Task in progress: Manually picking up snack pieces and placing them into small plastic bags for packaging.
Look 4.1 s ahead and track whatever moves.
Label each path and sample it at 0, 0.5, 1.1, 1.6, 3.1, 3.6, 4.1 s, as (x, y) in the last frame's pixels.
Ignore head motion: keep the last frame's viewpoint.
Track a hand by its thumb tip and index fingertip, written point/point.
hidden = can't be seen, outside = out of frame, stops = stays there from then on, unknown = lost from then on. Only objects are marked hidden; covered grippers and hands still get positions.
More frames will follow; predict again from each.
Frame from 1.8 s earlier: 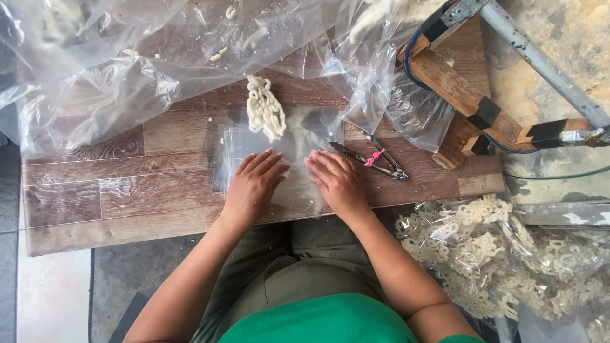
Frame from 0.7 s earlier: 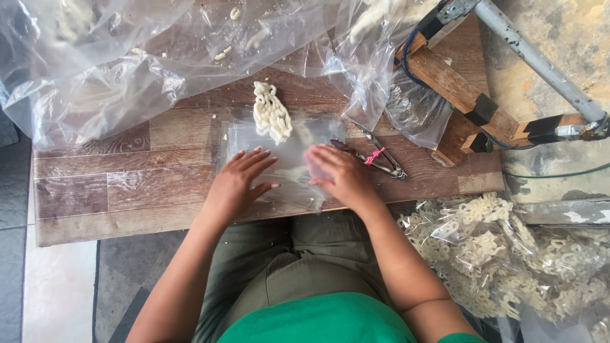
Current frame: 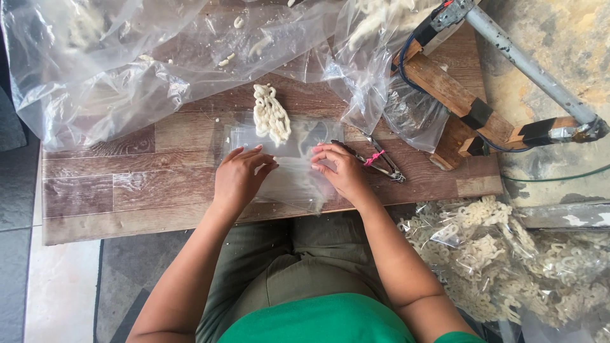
metal tongs with pink band: (374, 157) (374, 157) (374, 157) (374, 157) (296, 181) (306, 88) (307, 2)
small clear plastic bag: (291, 170) (292, 170) (298, 178) (306, 215) (196, 146) (210, 140) (210, 144)
white curly snack piece: (271, 115) (271, 115) (271, 115) (271, 115) (241, 157) (212, 138) (202, 140)
left hand: (271, 167)/(271, 165) (272, 166)/(271, 162) (256, 150)/(260, 159) (309, 208)/(297, 210) (227, 151)/(231, 135) (216, 150)/(222, 131) (226, 166)/(231, 149)
right hand: (312, 167)/(312, 163) (312, 165)/(310, 166) (341, 163)/(337, 160) (297, 220)/(310, 221) (303, 196)/(297, 175) (309, 105)/(315, 84) (307, 15)/(318, 18)

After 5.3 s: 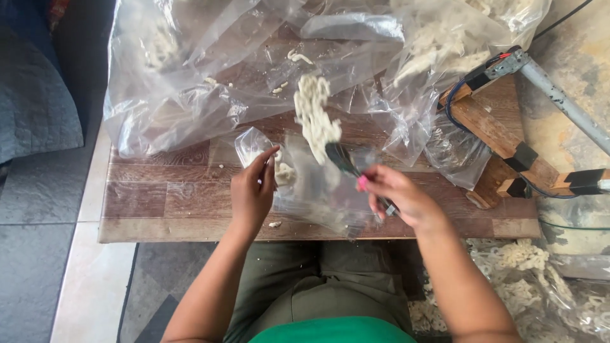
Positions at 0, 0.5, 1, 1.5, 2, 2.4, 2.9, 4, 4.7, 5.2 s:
metal tongs with pink band: (357, 176) (377, 212) (355, 201) (364, 202) (360, 172) stops
small clear plastic bag: (264, 160) (280, 169) (294, 159) (305, 174) (318, 179) (362, 212) (412, 202) (517, 176) (530, 175) (467, 206)
white curly snack piece: (274, 168) (284, 173) (285, 148) (297, 161) (308, 174) (353, 218) (398, 207) (486, 183) (493, 184) (441, 202)
white curly snack piece: (315, 116) (324, 194) (301, 166) (311, 169) (325, 173) (368, 214) (417, 205) (522, 180) (540, 172) (470, 193)
left hand: (272, 161)/(278, 146) (314, 187)/(324, 175) (341, 206)/(353, 190) (305, 192)/(330, 148) (327, 197)/(318, 152) (367, 185)/(373, 177) (408, 189)/(413, 179) (523, 133)/(518, 135) (558, 109)/(551, 109) (461, 182)/(464, 178)
right hand: (366, 182)/(362, 177) (394, 226)/(391, 218) (363, 215)/(361, 204) (382, 217)/(377, 193) (351, 183)/(371, 148) (386, 189)/(381, 180) (455, 193)/(448, 182) (595, 191)/(589, 187) outside (517, 194)/(491, 191)

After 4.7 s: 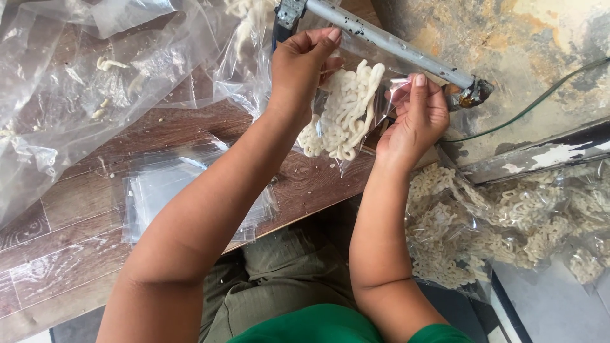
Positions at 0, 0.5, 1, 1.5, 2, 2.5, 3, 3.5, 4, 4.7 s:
metal tongs with pink band: (223, 163) (223, 163) (223, 163) (223, 163) (223, 163) (223, 163) (233, 154) (241, 153) stops
small clear plastic bag: (348, 110) (293, 167) (255, 198) (293, 217) hidden hidden hidden hidden hidden hidden
small clear plastic bag: hidden hidden hidden hidden hidden hidden (217, 196) (217, 196) (210, 197) (207, 221)
white curly snack piece: (332, 129) (291, 168) (251, 206) (288, 223) hidden hidden hidden hidden hidden hidden
white curly snack piece: (355, 103) (305, 150) (257, 194) (298, 214) hidden hidden hidden hidden hidden hidden
left hand: (335, 36)/(336, 39) (276, 146)/(276, 141) (262, 205)/(229, 161) (309, 221)/(284, 196) (347, 234)/(344, 199) (264, 223)/(265, 202) (208, 209)/(209, 195) (209, 209)/(202, 194) (210, 216)/(193, 186) (145, 206)/(169, 231)
right hand: (419, 80)/(415, 80) (322, 138)/(314, 141) (266, 215)/(273, 179) (310, 235)/(316, 196) (452, 204)/(498, 204) (373, 192)/(384, 176) (256, 167)/(244, 148) (226, 197)/(221, 191) (216, 184)/(219, 183) (219, 193)/(221, 190)

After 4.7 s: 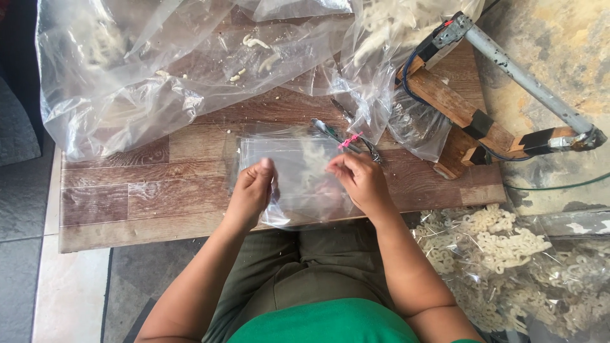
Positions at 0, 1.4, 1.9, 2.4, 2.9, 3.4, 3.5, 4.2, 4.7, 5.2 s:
metal tongs with pink band: (348, 141) (340, 148) (316, 97) hidden hidden hidden hidden (280, 42) (240, 54) (341, 126)
small clear plastic bag: (300, 191) (254, 142) (250, 140) (252, 145) (252, 143) (251, 145) (251, 144) (248, 145) (245, 141) (244, 140)
white curly snack piece: hidden hidden hidden hidden hidden hidden hidden (195, 44) (184, 50) (275, 91)
left hand: (266, 159)/(275, 187) (252, 140)/(257, 133) (247, 138)/(252, 131) (246, 143)/(248, 132) (244, 141)/(246, 131) (244, 144)/(246, 132) (246, 142)/(247, 133) (244, 143)/(245, 130) (239, 137)/(243, 126) (241, 132)/(247, 121)
right hand: (330, 168)/(330, 166) (331, 159)/(331, 154) (313, 111)/(325, 88) outside (389, 16)/(388, 22) outside/(394, 5) (350, 2)/(358, 14) (291, 57)/(299, 33) (243, 54)/(238, 47) (345, 139)/(339, 124)

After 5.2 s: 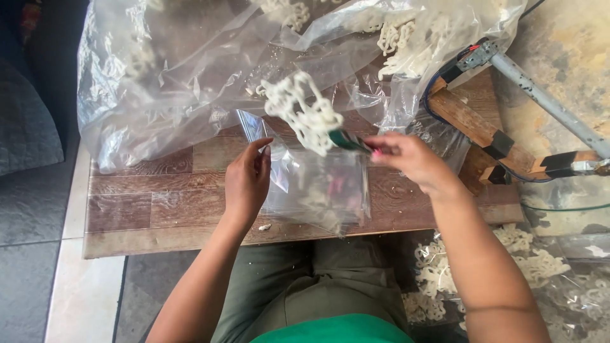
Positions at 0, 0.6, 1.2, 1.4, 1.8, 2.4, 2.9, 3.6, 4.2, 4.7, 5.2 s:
metal tongs with pink band: (364, 146) (379, 192) (362, 186) (355, 185) (340, 72) (341, 95) (342, 116) (402, 166) (388, 180) (387, 170) (364, 205)
small clear plastic bag: (267, 157) (286, 148) (297, 176) (295, 179) (250, 149) (248, 175) (261, 192) (270, 226) (287, 233) (315, 233) (330, 273)
white curly snack piece: (301, 111) (327, 180) (313, 179) (301, 180) (251, 152) (248, 171) (257, 192) (265, 228) (280, 243) (313, 246) (328, 286)
white curly snack piece: hidden hidden hidden hidden hidden hidden (281, 89) (325, 165) (321, 188) (335, 186) (341, 222)
left hand: (266, 150)/(272, 140) (303, 160)/(307, 136) (328, 196)/(332, 153) (292, 192)/(296, 174) (242, 161)/(246, 151) (239, 186)/(243, 162) (243, 192)/(246, 179) (241, 192)/(248, 211) (295, 218)/(291, 200) (323, 226)/(315, 207) (335, 264)/(330, 238)
right hand: (367, 159)/(360, 142) (387, 204)/(380, 187) (372, 196)/(367, 179) (373, 185)/(358, 168) (358, 79)/(362, 62) (308, 27)/(307, 31) (354, 128)/(349, 108) (418, 176)/(408, 157) (413, 181)/(397, 167) (399, 161)/(377, 165) (385, 210)/(376, 206)

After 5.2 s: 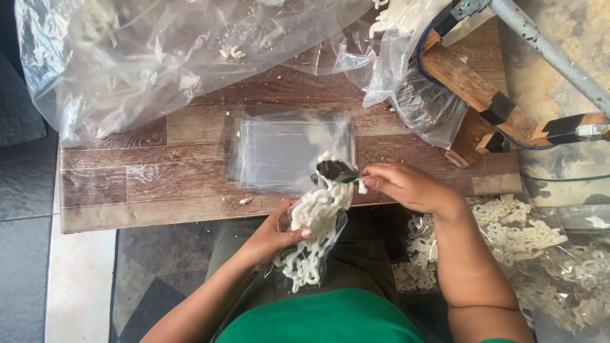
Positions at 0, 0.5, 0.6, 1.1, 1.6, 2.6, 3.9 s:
metal tongs with pink band: (347, 174) (338, 179) (339, 169) (341, 165) (353, 138) (357, 141) (357, 141)
small clear plastic bag: (310, 243) (305, 238) (306, 240) (310, 238) (308, 225) (320, 223) (311, 246)
white curly snack piece: (305, 255) (303, 251) (304, 252) (309, 251) (307, 242) (315, 243) (310, 268)
white curly snack piece: (324, 192) (319, 184) (323, 179) (317, 186) (307, 182) (323, 190) (316, 239)
left hand: (314, 233)/(311, 209) (308, 219)/(305, 201) (306, 218)/(303, 206) (305, 221)/(308, 202) (308, 211)/(304, 198) (316, 216)/(314, 192) (306, 201)/(306, 183)
right hand: (367, 179)/(360, 176) (360, 185)/(351, 172) (364, 173)/(355, 167) (363, 170)/(351, 166) (372, 145)/(367, 149) (348, 182)/(347, 163) (321, 201)/(320, 198)

